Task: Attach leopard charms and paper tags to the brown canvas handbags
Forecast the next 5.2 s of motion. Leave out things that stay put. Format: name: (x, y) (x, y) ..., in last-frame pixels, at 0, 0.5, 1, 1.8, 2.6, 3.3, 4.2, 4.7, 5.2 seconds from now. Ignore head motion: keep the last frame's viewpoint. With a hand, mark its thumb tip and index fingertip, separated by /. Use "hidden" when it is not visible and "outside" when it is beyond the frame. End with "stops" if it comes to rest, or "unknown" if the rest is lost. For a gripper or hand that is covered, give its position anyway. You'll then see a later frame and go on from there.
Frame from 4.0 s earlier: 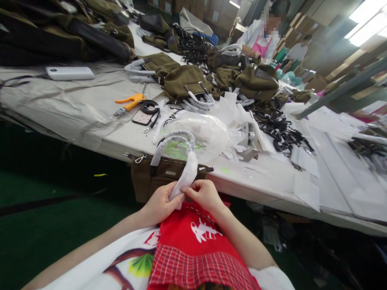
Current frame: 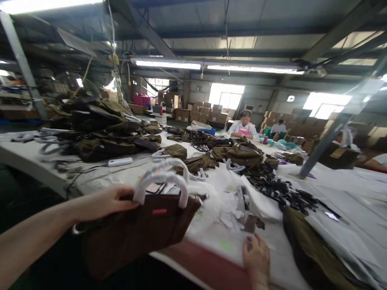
brown canvas handbag with wrapped handles: hidden outside outside outside (149, 271) (162, 271) (169, 268) (165, 269) (161, 270)
small green paper tag: (227, 246) (227, 246) (227, 246) (227, 246) (227, 246) (227, 246) (228, 242) (204, 246) (169, 253)
right hand: (247, 241)/(248, 237) (230, 244)/(229, 241) outside outside (174, 252)/(175, 260) (152, 284)/(157, 284) (233, 244)/(231, 246) (235, 244)/(234, 247) (181, 251)/(176, 252)

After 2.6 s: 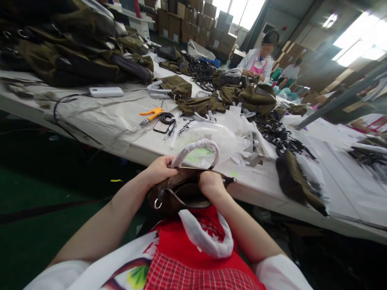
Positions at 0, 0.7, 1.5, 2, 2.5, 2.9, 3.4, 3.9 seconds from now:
brown canvas handbag with wrapped handles: (184, 192) (194, 191) (201, 190) (199, 191) (197, 191) (193, 188) (194, 180) (191, 178)
small green paper tag: (233, 172) (233, 172) (235, 173) (221, 176) (199, 181) hidden hidden hidden
left hand: (182, 174)/(183, 167) (184, 168)/(186, 166) (191, 170)/(193, 167) unknown
right hand: (200, 180)/(199, 184) (188, 198)/(190, 198) (241, 174)/(239, 176) (244, 175)/(241, 176) (213, 181)/(207, 181) (205, 182)/(201, 181) (228, 170)/(226, 170) (230, 164)/(228, 165)

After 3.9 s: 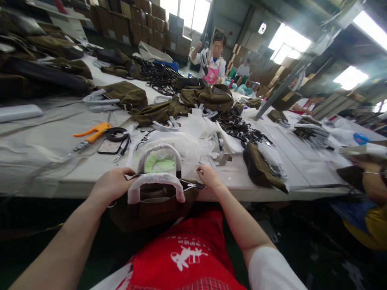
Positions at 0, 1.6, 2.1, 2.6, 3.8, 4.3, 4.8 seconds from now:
brown canvas handbag with wrapped handles: (154, 203) (169, 217) (190, 193) (174, 220) (180, 220) (175, 215) (175, 212)
left hand: (140, 180)/(135, 177) (162, 198)/(163, 200) unknown
right hand: (199, 172)/(197, 172) (142, 239)/(151, 235) (164, 209)/(162, 211) (169, 200)/(165, 187) (191, 174)/(189, 175) (191, 182)/(187, 184) (191, 180)/(187, 182)

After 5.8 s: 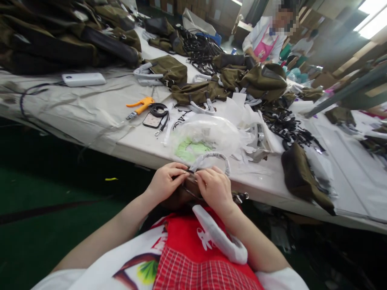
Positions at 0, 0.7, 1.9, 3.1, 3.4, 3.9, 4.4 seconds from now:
brown canvas handbag with wrapped handles: (187, 197) (202, 192) (204, 195) (190, 199) (190, 199) (186, 200) (181, 197)
left hand: (187, 174)/(188, 176) (186, 177)/(185, 178) (185, 185)/(185, 184) (178, 177)/(179, 185) (178, 178)/(180, 184) (177, 182)/(178, 186) (176, 168)/(175, 171)
right hand: (197, 175)/(196, 180) (230, 166)/(227, 167) (242, 151)/(239, 152) (187, 186)/(187, 194) (185, 185)/(187, 194) (182, 186)/(181, 192) (179, 182)/(179, 187)

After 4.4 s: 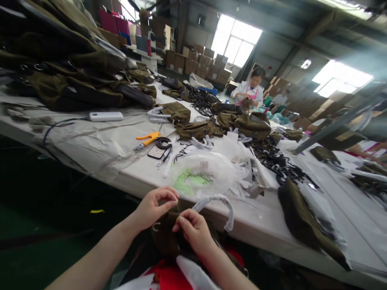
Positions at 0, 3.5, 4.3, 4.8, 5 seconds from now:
brown canvas handbag with wrapped handles: (178, 235) (214, 227) (188, 230) (194, 234) (197, 233)
coiled black strap with clasps: (163, 143) (163, 143) (162, 143) (165, 142) (180, 128)
bunch of black straps: hidden (241, 119) (184, 152) stops
left hand: (176, 201)/(174, 205) (241, 125)/(241, 117) (172, 150)/(169, 148) (166, 144)/(164, 145) (176, 142)/(176, 140)
right hand: (178, 218)/(176, 224) (195, 242)/(195, 251) (177, 249)/(177, 254) (182, 240)/(183, 249) (185, 240)/(184, 250)

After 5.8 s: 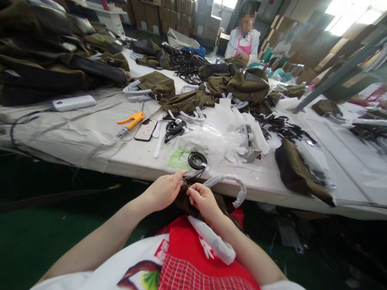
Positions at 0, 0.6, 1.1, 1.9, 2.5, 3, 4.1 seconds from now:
brown canvas handbag with wrapped handles: (193, 201) (197, 199) (208, 209) (192, 210) (193, 205) (196, 195) (180, 202)
left hand: (180, 182)/(188, 173) (183, 174)/(186, 172) unknown
right hand: (188, 188)/(188, 194) (190, 190)/(191, 186) (204, 189)/(195, 190) (202, 186)/(198, 197) (203, 188)/(199, 193) (205, 212)/(203, 211) (185, 205)/(188, 204)

